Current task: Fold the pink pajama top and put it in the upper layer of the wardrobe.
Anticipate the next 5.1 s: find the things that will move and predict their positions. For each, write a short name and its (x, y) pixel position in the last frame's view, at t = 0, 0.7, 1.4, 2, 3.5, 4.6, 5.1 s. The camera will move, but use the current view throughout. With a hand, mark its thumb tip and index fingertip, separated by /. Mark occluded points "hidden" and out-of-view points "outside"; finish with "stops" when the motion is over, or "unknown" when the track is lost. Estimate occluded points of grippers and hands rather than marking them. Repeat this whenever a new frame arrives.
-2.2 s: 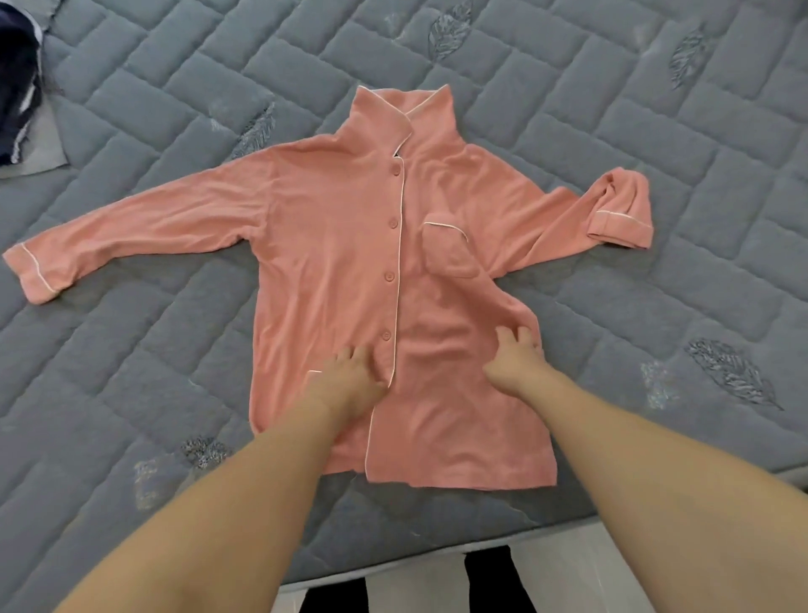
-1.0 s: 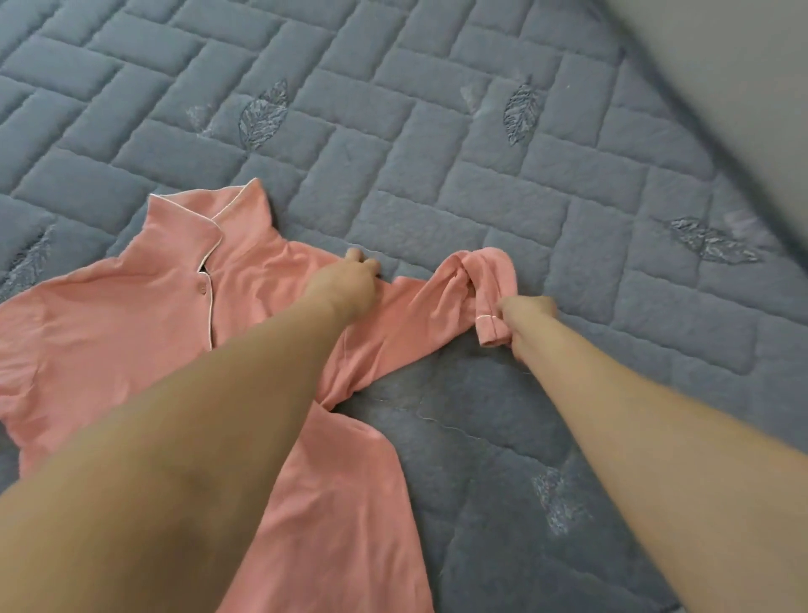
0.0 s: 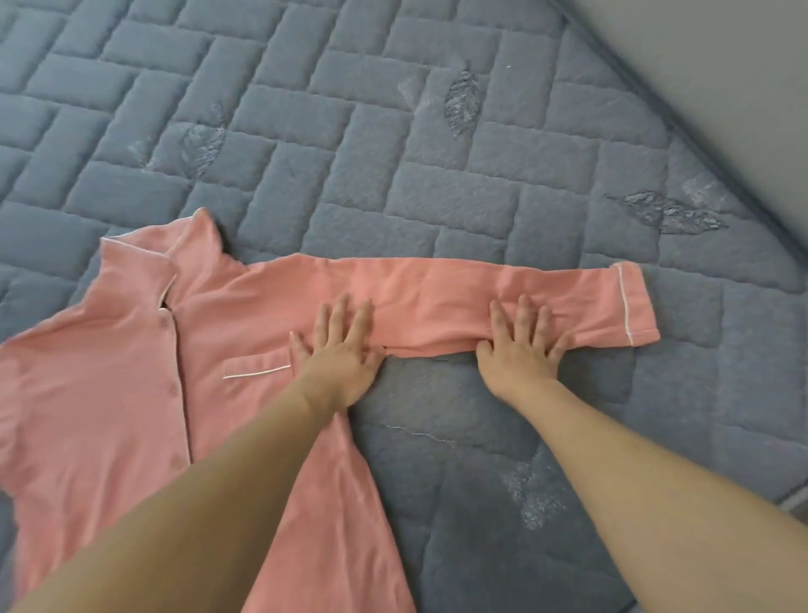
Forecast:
pink pajama top: (196, 449) (203, 466) (51, 448) (80, 434) (179, 417) (172, 436) (189, 464)
left hand: (380, 345)/(367, 298) (75, 468)/(44, 443) outside outside (73, 282)/(86, 263) (152, 340)/(123, 310) (121, 355)/(96, 324)
right hand: (481, 339)/(498, 301) (154, 411)/(178, 351) outside outside (229, 264)/(221, 248) (196, 322)/(201, 284) (182, 317)/(197, 276)

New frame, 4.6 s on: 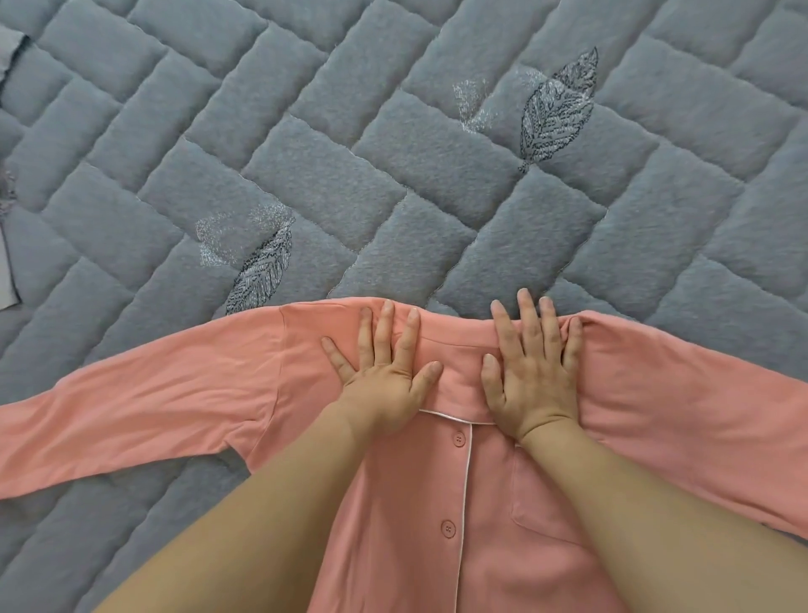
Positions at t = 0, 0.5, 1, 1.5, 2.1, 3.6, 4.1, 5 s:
pink pajama top: (461, 506) (462, 537) (359, 532) (212, 560) (235, 573) (494, 544) (478, 558) (457, 555)
left hand: (438, 361)/(412, 310) (408, 372)/(383, 319) (16, 503)/(24, 496) outside/(16, 491) (8, 472)/(15, 476) (627, 464)/(613, 420) (362, 465)/(344, 432) (346, 408)/(322, 354)
right hand: (490, 355)/(500, 304) (496, 356)/(513, 301) (137, 411)/(144, 380) outside outside (690, 354)/(681, 329) (468, 451)/(457, 434) (435, 420)/(444, 364)

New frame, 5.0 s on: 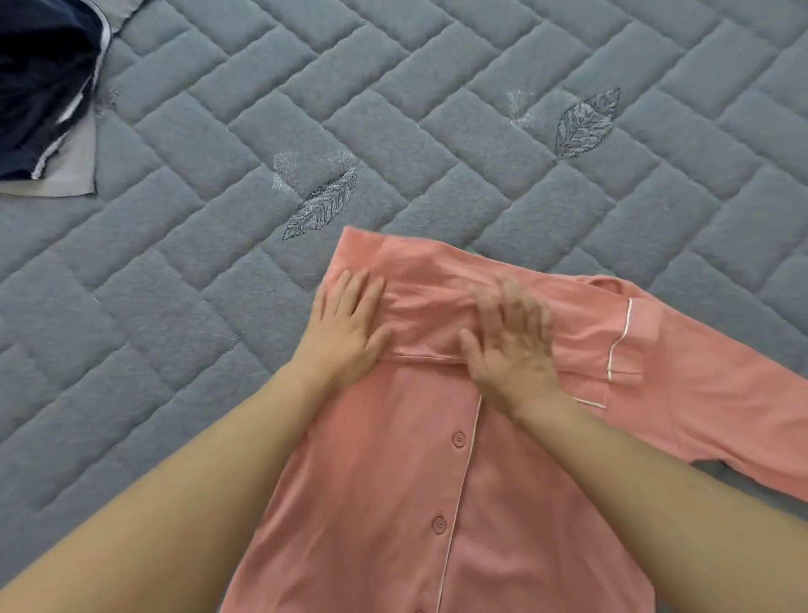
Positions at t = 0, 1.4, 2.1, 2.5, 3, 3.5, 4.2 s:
pink pajama top: (467, 455) (613, 457) (734, 418) outside (754, 579) (495, 501) (463, 461)
left hand: (384, 320)/(371, 274) outside outside outside outside (490, 258)/(501, 246) (329, 279)/(322, 270)
right hand: (465, 334)/(478, 291) outside outside outside outside (533, 361)/(552, 336) (512, 328)/(548, 298)

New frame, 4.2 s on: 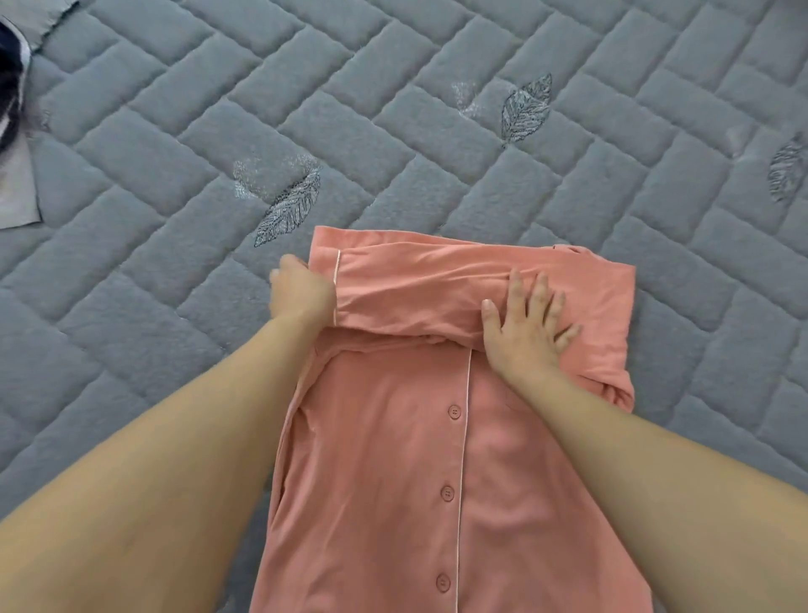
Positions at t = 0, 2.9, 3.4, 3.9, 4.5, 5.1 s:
pink pajama top: (461, 430) hidden hidden (498, 352) (471, 345) (466, 350)

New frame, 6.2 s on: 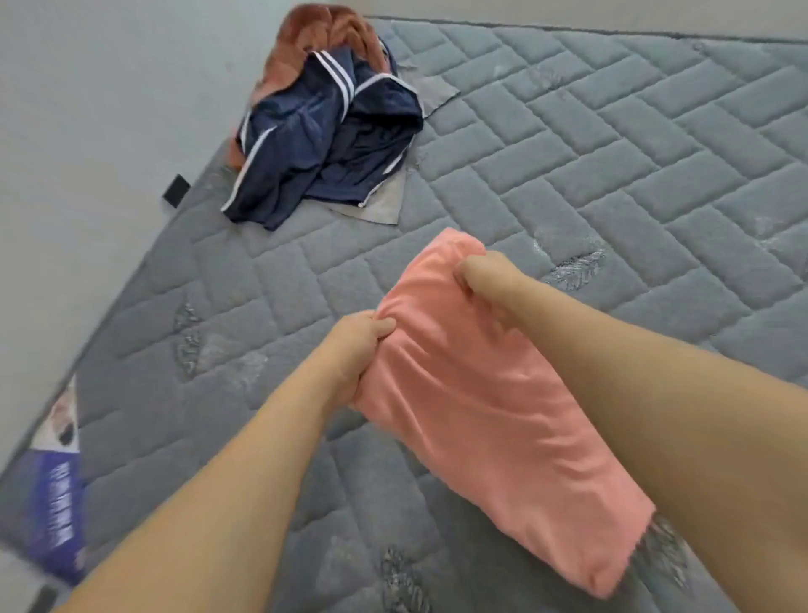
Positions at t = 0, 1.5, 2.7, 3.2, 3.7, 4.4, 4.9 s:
pink pajama top: (492, 411) (398, 458) (373, 461) outside hidden hidden hidden
left hand: (394, 326)/(410, 325) (339, 442)/(324, 455) (301, 459)/(311, 459) outside unknown
right hand: (465, 281)/(464, 283) (416, 365)/(413, 368) (367, 366)/(365, 373) outside unknown

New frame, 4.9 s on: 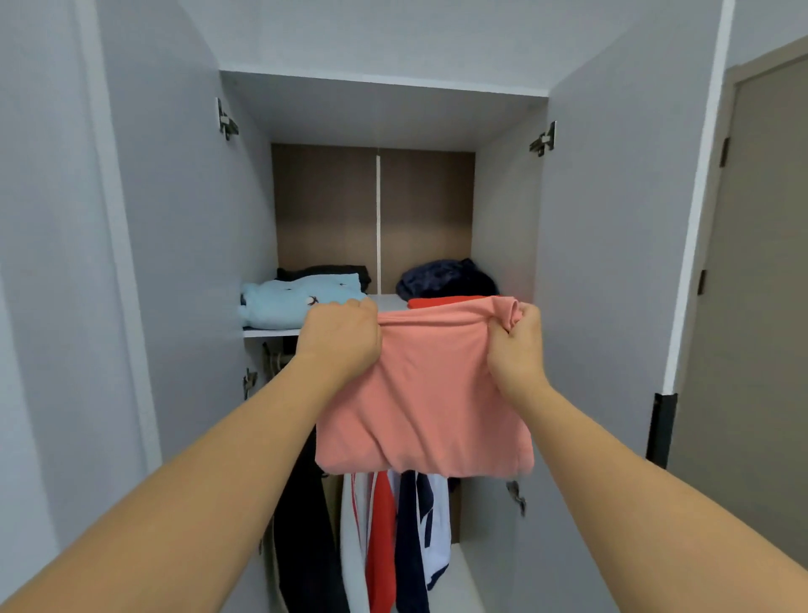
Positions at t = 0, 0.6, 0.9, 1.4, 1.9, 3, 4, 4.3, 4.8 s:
pink pajama top: (423, 389) (453, 287) (456, 258) (462, 287) (458, 316) (460, 312) (477, 294) stops
left hand: (366, 317)/(360, 316) (413, 232)/(414, 232) (418, 213)/(417, 212) (429, 245)/(427, 247) (427, 291)/(423, 293) (452, 303)/(443, 297) (471, 267)/(464, 246) (492, 263)/(485, 238) (573, 271)/(572, 230)
right hand: (502, 318)/(502, 315) (508, 237)/(513, 242) (502, 210)/(507, 215) (489, 242)/(496, 243) (480, 283)/(491, 283) (473, 295)/(486, 293) (517, 270)/(521, 252) (545, 269)/(551, 246) (644, 275)/(644, 242)

